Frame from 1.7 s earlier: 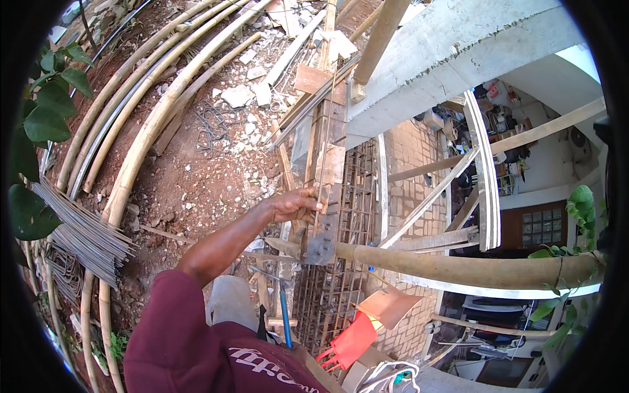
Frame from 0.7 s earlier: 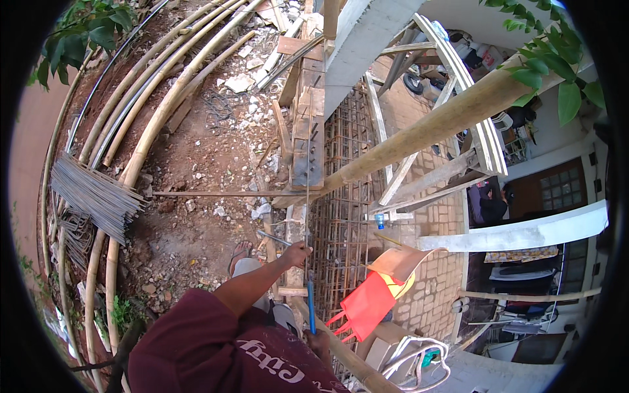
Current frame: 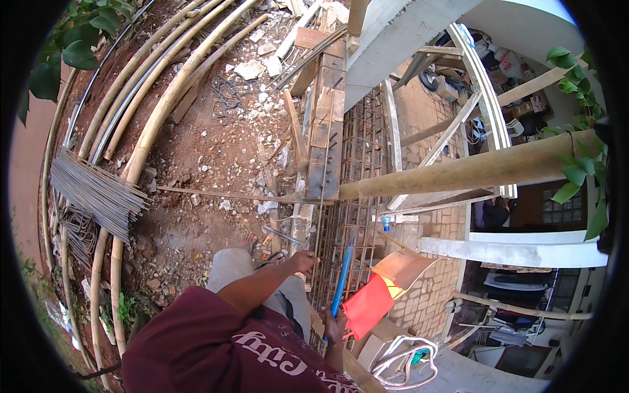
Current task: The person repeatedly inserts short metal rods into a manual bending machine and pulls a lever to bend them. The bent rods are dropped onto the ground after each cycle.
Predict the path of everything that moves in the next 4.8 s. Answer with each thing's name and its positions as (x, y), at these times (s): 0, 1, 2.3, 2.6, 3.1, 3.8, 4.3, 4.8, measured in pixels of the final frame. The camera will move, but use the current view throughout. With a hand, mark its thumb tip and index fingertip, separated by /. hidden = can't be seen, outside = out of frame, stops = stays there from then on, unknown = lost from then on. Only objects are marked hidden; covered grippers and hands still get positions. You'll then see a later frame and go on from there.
blue-handled bending lever: (343, 278) (347, 219) (297, 245) (280, 236) (300, 243) (281, 233) (281, 234) (375, 246)
short steel rod: (323, 182) (317, 181) (319, 188) (322, 190) (321, 179) (322, 179) (323, 179) (369, 180)
left hand: (321, 258)/(316, 264) (311, 262)/(306, 259) (242, 209)/(233, 209) (242, 179)/(235, 176) (267, 187)/(259, 182) (266, 187)/(255, 183) (271, 184)/(258, 179) (253, 165)/(245, 157)
right hand: (325, 308)/(326, 310) (364, 235)/(374, 243) (280, 268)/(280, 280) (249, 249)/(247, 261) (283, 267)/(284, 280) (265, 247)/(259, 263) (260, 251)/(253, 263) (341, 270)/(353, 262)

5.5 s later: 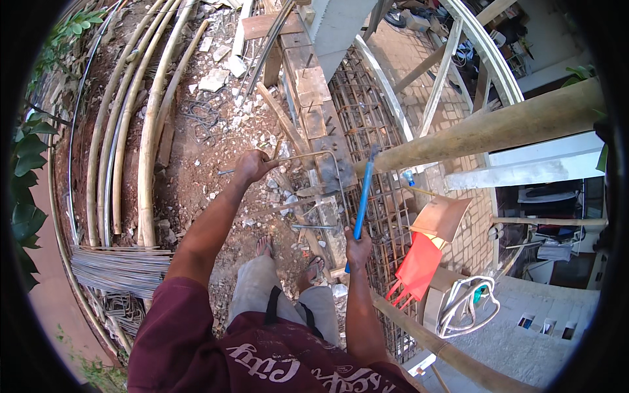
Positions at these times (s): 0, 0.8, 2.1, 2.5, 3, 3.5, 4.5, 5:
blue-handled bending lever: (363, 204) (375, 214) (340, 229) (342, 238) (323, 238) (327, 239) (357, 238) (355, 243)
short steel rod: (336, 165) (325, 162) (333, 161) (332, 159) (335, 159) (335, 158) (329, 148) (324, 121)
left hand: (280, 165)/(265, 165) (270, 166)/(254, 170) (297, 222)/(288, 229) (297, 222)/(289, 220) (283, 207)/(277, 202) (301, 190)/(297, 154) (306, 182)/(308, 181) (299, 127)/(304, 136)
right hand: (348, 229)/(354, 222) (395, 229)/(399, 235) (341, 253)/(342, 267) (338, 266)/(340, 272) (305, 270)/(311, 279) (300, 271)/(302, 282) (341, 276)/(351, 286) (330, 286)/(336, 296)

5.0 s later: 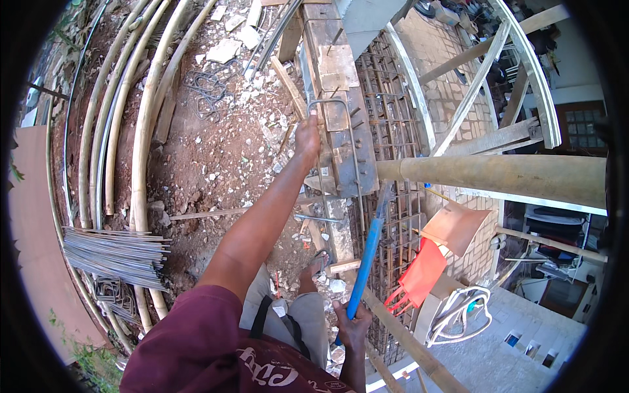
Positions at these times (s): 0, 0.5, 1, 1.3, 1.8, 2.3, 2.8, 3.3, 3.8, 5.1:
blue-handled bending lever: (368, 258) (392, 224) (399, 198) (394, 206) (381, 220) (368, 230) (356, 232) (348, 239) (311, 235) (369, 243)
short steel rod: (347, 110) (343, 118) (338, 119) (338, 119) (343, 123) (346, 120) (339, 120) (341, 124) (342, 123) (318, 149)
left hand: (316, 113)/(321, 124) (320, 96)/(315, 108) (318, 94)/(310, 106) (317, 93)/(309, 105) (318, 92)/(308, 102) (322, 94)/(316, 103) (314, 92)/(305, 103) (314, 91)/(302, 104) (315, 92)/(305, 104) (259, 178)/(270, 199)
right hand: (334, 303)/(339, 314) (408, 252)/(414, 260) (419, 211)/(431, 213) (416, 220)/(427, 225) (390, 239)/(401, 251) (372, 262)/(376, 273) (366, 266)/(371, 275) (347, 274)/(354, 284) (290, 262)/(294, 277) (348, 281)/(352, 294)

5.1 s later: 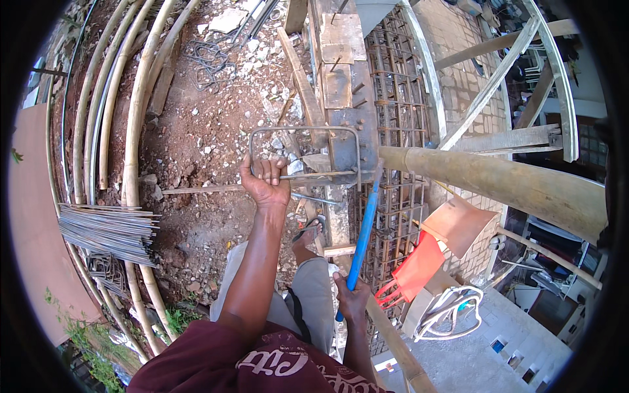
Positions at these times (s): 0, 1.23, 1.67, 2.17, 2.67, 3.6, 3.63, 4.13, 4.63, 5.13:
blue-handled bending lever: (364, 236) (394, 207) (350, 225) (348, 231) (303, 226) (340, 264) (340, 265) (361, 259) (356, 255) (353, 239)
short steel rod: (314, 128) (316, 125) (320, 120) (316, 119) (312, 119) (373, 158) (367, 155) (355, 116) (342, 121) (333, 130)
left hand: (246, 156)/(256, 181) (270, 123)/(263, 137) (269, 117)/(268, 124) (267, 118)/(254, 134) (260, 119)/(250, 140) (360, 134)/(343, 124) (355, 128)/(338, 117) (336, 93)/(318, 87) (336, 85)/(314, 84) (321, 75)/(315, 89)
right hand: (336, 276)/(339, 290) (411, 230)/(424, 241) (350, 257)/(351, 273) (343, 270)/(351, 282) (275, 264)/(282, 280) (309, 292)/(312, 305) (309, 293)/(313, 307) (318, 281)/(319, 300) (316, 277)/(317, 295) (320, 275)/(323, 291)

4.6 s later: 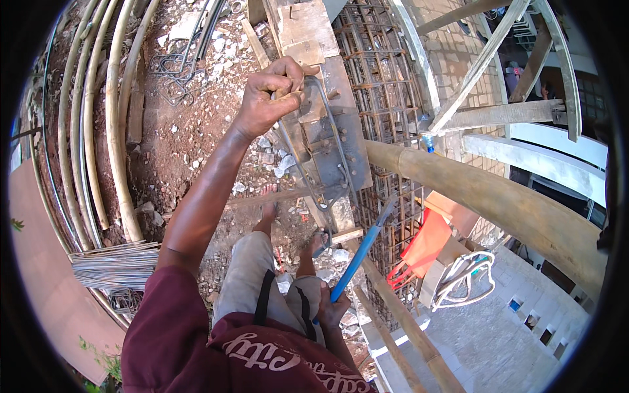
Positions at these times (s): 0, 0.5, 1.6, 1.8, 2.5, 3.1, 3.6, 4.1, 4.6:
blue-handled bending lever: (360, 255) (354, 242) (394, 195) (395, 195) (362, 224) (345, 228) (286, 225) (375, 243) (349, 244)
short steel rod: (319, 142) (315, 139) (299, 123) (300, 124) (317, 122) (296, 120) (297, 123) (305, 170) (123, 74)
left hand: (306, 101)/(280, 105) (290, 80)/(286, 97) (284, 67)/(276, 79) (287, 66)/(280, 78) (293, 64)/(285, 78) (281, 63)/(277, 74) (280, 65)/(275, 77) (238, 148)/(256, 140) (162, 16)/(164, 24)
right hand: (324, 284)/(326, 300) (326, 283)/(332, 296) (415, 212)/(428, 212) (415, 212)/(431, 216) (369, 254)/(374, 263) (348, 265)/(353, 271) (262, 258)/(271, 273) (351, 267)/(351, 278) (330, 279)/(332, 292)

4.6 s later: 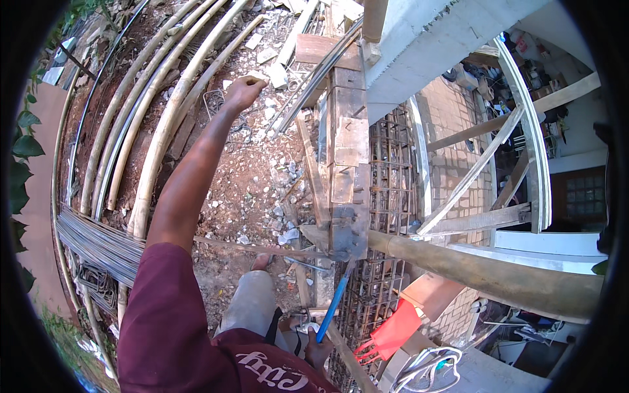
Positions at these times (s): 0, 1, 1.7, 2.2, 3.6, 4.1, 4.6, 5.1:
blue-handled bending lever: (334, 305) (350, 318) (357, 334) (369, 321) (384, 261) (381, 266) (344, 296) (340, 290)
short steel rod: hidden (360, 201) (350, 228) (349, 219) (340, 221) (344, 225) (347, 237) (343, 230)
left hand: (264, 80)/(258, 84) (348, 286)/(353, 300) (344, 308)/(348, 311) (345, 301)/(347, 303) (332, 304)/(338, 308) (335, 313)/(338, 324) (275, 291)/(265, 297) (271, 295)/(264, 299)
right hand: (311, 329)/(310, 341) (337, 344)/(338, 349) (342, 354)/(343, 360) (354, 344)/(355, 350) (395, 273)/(403, 275) (390, 280)/(400, 283) (339, 310)/(340, 319) (338, 317)/(340, 325)

